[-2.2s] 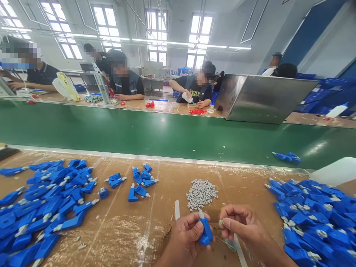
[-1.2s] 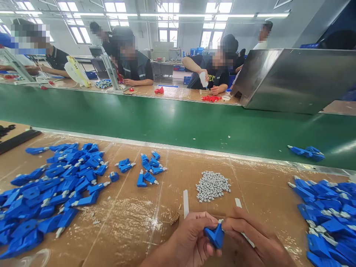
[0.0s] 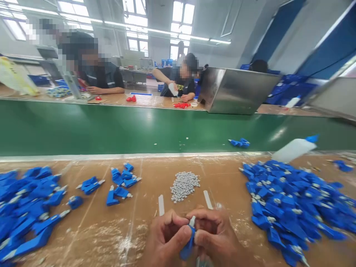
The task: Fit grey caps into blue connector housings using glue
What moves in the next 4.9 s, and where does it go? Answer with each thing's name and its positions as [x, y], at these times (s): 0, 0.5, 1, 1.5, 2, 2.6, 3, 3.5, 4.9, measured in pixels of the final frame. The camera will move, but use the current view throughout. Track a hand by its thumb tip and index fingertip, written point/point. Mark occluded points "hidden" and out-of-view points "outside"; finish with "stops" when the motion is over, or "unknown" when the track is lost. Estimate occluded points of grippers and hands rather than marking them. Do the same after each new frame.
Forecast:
blue connector housing: [189, 241] [155, 215] [130, 194] stops
blue connector housing: hidden [251, 186] [242, 191] [204, 229] [188, 211] [188, 212] [186, 211] [190, 216] [184, 208]
thin wooden glue stick: hidden hidden hidden hidden hidden hidden hidden [203, 214] [210, 245]
left hand: [192, 227]/[188, 232] [153, 197]/[153, 186] [206, 219]/[208, 208] [217, 243]/[218, 221] [191, 206]/[193, 205] [193, 207]/[192, 209] [191, 206]/[190, 209] [193, 209]/[196, 214] [186, 203]/[191, 206]
right hand: [193, 238]/[178, 223] [256, 185]/[252, 182] [250, 191]/[246, 182] [209, 229]/[205, 222] [209, 255]/[210, 259] outside outside [210, 207]/[205, 214] [215, 239]/[213, 249]

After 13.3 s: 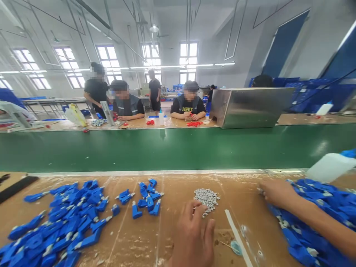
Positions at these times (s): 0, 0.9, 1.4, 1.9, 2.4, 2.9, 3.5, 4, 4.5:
thin wooden glue stick: hidden hidden hidden outside [220, 223] [219, 222] [220, 227] hidden hidden
left hand: [206, 219]/[208, 208] [212, 220]/[211, 230] [207, 219]/[208, 229] [207, 218]/[214, 228] [211, 223]/[218, 240] [212, 221]/[219, 240] [212, 221]/[219, 238] [211, 220]/[217, 231] [207, 219]/[212, 232]
right hand: [254, 184]/[257, 185] outside unknown

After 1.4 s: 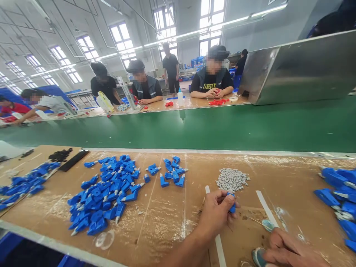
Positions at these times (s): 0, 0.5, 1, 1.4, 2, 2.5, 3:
blue connector housing: [231, 203] [235, 202] [243, 206] [242, 205] [242, 206] [241, 203] [236, 202]
thin wooden glue stick: hidden [269, 244] [252, 199] [250, 198] [252, 202] hidden hidden
left hand: [237, 193]/[235, 202] [237, 193]/[242, 202] [240, 197]/[246, 213] [241, 196]/[248, 214] [242, 196]/[248, 212] [241, 195]/[246, 206] [236, 193]/[240, 205]

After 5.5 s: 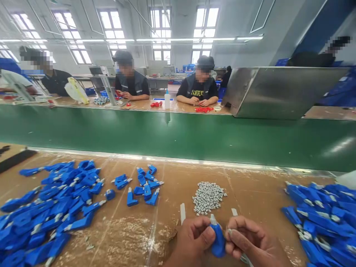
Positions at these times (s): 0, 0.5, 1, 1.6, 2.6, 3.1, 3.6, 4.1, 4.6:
blue connector housing: [217, 239] [221, 244] [223, 251] [218, 247] [127, 177] stops
blue connector housing: [291, 215] [291, 215] [291, 215] [291, 215] hidden hidden [227, 248] [219, 231] [216, 230]
small grey cap: [229, 232] [228, 237] [227, 242] hidden hidden hidden hidden hidden hidden
left hand: [210, 229]/[218, 235] [214, 237]/[219, 239] [219, 242]/[222, 245] [224, 245]/[228, 255] [221, 235]/[224, 225] unknown

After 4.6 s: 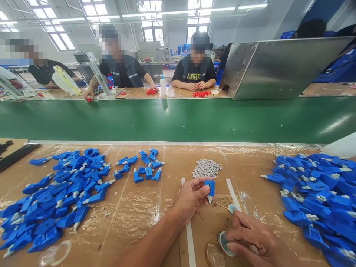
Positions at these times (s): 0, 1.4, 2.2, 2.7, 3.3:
blue connector housing: [210, 188] [208, 181] [208, 181] [211, 183] [190, 166]
left hand: [214, 187]/[214, 180] [211, 185]/[218, 184] [211, 186]/[216, 183] [212, 185]/[214, 178] [193, 169]/[194, 166]

